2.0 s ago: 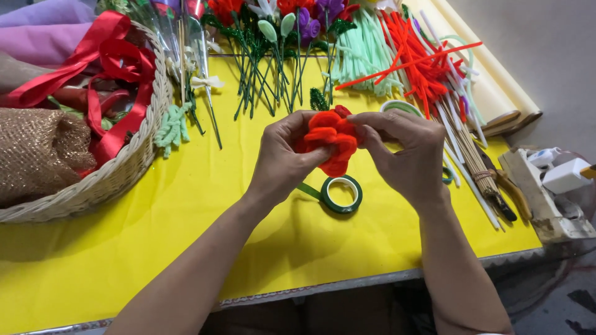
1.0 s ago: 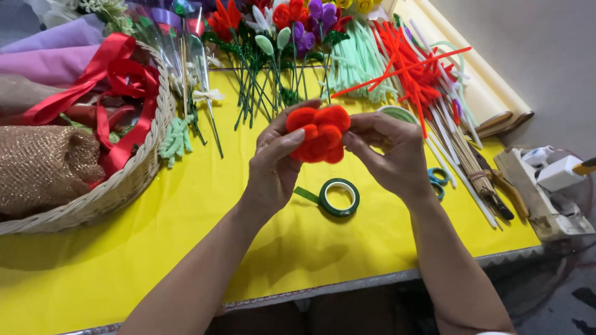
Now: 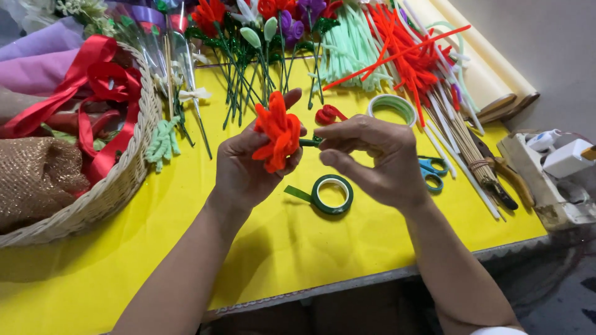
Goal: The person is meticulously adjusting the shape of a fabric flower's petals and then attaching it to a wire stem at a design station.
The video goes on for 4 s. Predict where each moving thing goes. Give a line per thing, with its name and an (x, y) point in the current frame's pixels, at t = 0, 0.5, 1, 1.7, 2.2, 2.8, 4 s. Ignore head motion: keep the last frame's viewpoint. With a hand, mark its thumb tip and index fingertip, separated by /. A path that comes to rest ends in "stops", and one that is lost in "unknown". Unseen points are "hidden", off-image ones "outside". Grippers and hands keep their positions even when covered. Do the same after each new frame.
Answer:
red pipe-cleaner flower with green stem: (278, 132) (304, 139) (307, 144) (307, 140) (304, 137) (298, 138) (299, 135)
left hand: (268, 136)/(296, 94) (311, 152)/(307, 99) (317, 154)/(315, 124) (314, 148)/(311, 124) (314, 140)/(306, 115) (312, 136)/(301, 115) (305, 140)/(297, 111)
right hand: (319, 155)/(318, 128) (332, 133)/(327, 105) (328, 135)/(327, 115) (336, 131)/(333, 118) (329, 132)/(329, 108) (319, 132)/(315, 121) (325, 134)/(321, 115)

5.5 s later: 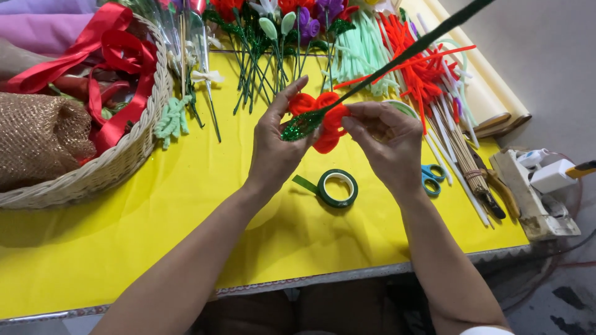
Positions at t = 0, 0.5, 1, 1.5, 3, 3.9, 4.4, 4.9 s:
red pipe-cleaner flower with green stem: (321, 119) (323, 123) (320, 123) (328, 124) (325, 121) (325, 125) (337, 144) (323, 134)
left hand: (322, 128)/(303, 75) (322, 126)/(313, 88) (323, 120)/(314, 92) (341, 150)/(333, 100) (324, 122)/(320, 92) (326, 132)/(310, 91) (341, 152)/(342, 140) (337, 148)/(335, 129)
right hand: (342, 123)/(349, 104) (345, 127)/(344, 115) (342, 137)/(340, 127) (358, 122)/(353, 117) (350, 139)/(353, 89) (361, 107)/(350, 103) (353, 117)/(350, 111) (342, 130)/(345, 119)

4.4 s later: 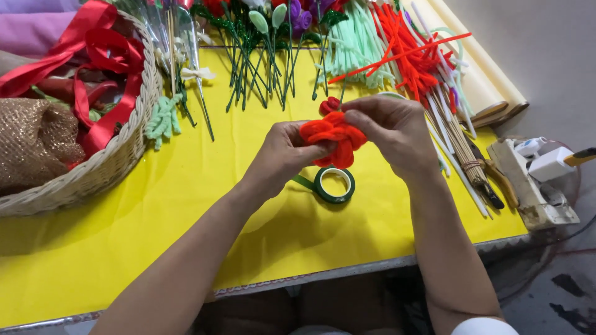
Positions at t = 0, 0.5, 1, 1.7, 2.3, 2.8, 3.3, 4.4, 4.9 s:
red pipe-cleaner flower with green stem: (332, 139) (318, 130) (320, 136) (319, 125) (301, 104) (312, 111) (304, 116) (314, 115) (318, 120)
left hand: (336, 148)/(337, 135) (333, 143)/(330, 123) (322, 120)/(333, 120) (301, 102)/(324, 101) (233, 82)/(292, 81) (278, 92)/(307, 82) (273, 90)/(300, 98) (284, 98)/(310, 97) (272, 86)/(317, 93)
right hand: (348, 111)/(344, 105) (336, 125)/(339, 113) (345, 111)/(337, 100) (344, 122)/(340, 107) (348, 112)/(351, 92) (318, 130)/(323, 113) (305, 143)/(300, 138) (331, 131)/(320, 132) (339, 127)/(344, 101)

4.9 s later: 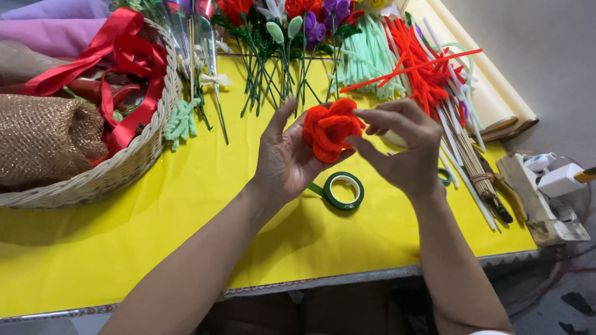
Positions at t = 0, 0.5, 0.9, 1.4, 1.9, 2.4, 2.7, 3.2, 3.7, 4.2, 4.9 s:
red pipe-cleaner flower with green stem: (332, 129) (328, 123) (337, 149) (340, 154) (340, 144) (336, 141) (328, 130) (327, 117) stops
left hand: (290, 96)/(332, 104) (305, 109)/(324, 102) (308, 105)/(346, 127) (341, 135)/(351, 132) (347, 155)/(350, 140) (345, 152)/(344, 138) (336, 133)/(333, 122) (289, 103)/(317, 106) (300, 95)/(323, 95) (327, 121)/(325, 104) (317, 105)/(337, 104)
right hand: (352, 137)/(359, 112) (356, 130)/(351, 110) (362, 127)/(358, 115) (357, 130)/(357, 121) (357, 138)/(359, 132) (355, 130)/(357, 110) (362, 123)/(360, 103) (355, 129)/(367, 112) (363, 117)/(367, 108) (346, 131)/(352, 118) (351, 131)/(356, 117)

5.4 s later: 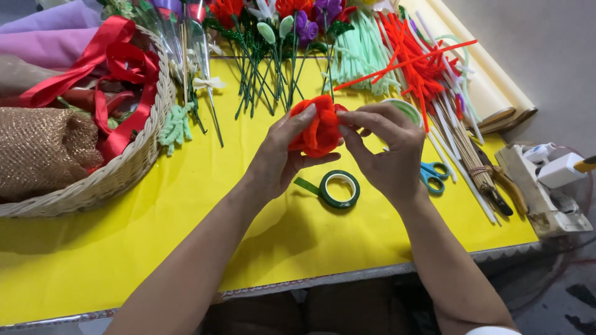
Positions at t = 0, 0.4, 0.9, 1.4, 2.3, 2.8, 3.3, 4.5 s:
red pipe-cleaner flower with green stem: (316, 126) (327, 142) (321, 134) (323, 127) (325, 144) (325, 135) (310, 119) (331, 148)
left hand: (314, 107)/(328, 104) (329, 126)/(341, 118) (313, 113)/(329, 107) (314, 112)/(329, 104) (330, 140)/(334, 132) (328, 131)/(331, 122) (312, 111)/(315, 104) (342, 155)/(344, 142)
right hand: (341, 127)/(341, 112) (353, 128)/(337, 121) (346, 125)/(337, 109) (361, 111)/(353, 99) (355, 124)/(342, 119) (349, 124)/(349, 111) (339, 136)/(341, 101) (344, 128)/(340, 131)

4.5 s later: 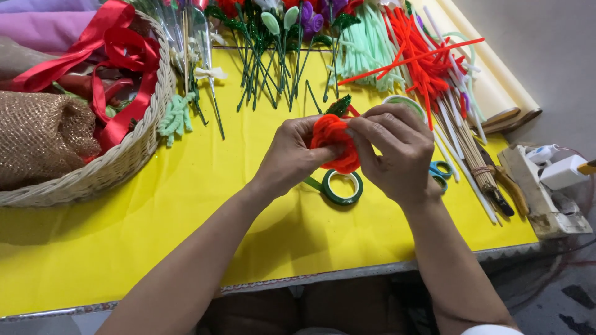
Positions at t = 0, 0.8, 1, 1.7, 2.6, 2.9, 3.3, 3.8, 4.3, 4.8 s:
red pipe-cleaner flower with green stem: (335, 143) (331, 130) (332, 133) (326, 132) (336, 129) (336, 128) (343, 118) (349, 122) (341, 121) (333, 120)
left hand: (346, 151)/(349, 138) (339, 133)/(343, 122) (339, 136)/(341, 123) (330, 119)/(335, 116) (345, 136)/(343, 109) (344, 133)/(342, 109) (347, 128)/(342, 96) (354, 128)/(358, 100) (344, 127)/(344, 91) (306, 101)/(330, 91)
right hand: (350, 123)/(346, 125) (372, 111)/(370, 91) (347, 125)/(348, 108) (348, 120)/(348, 117) (357, 121)/(362, 105) (364, 112)/(359, 106) (363, 115)/(358, 110) (362, 120)/(363, 112) (356, 122)/(355, 110) (364, 117)/(364, 105)

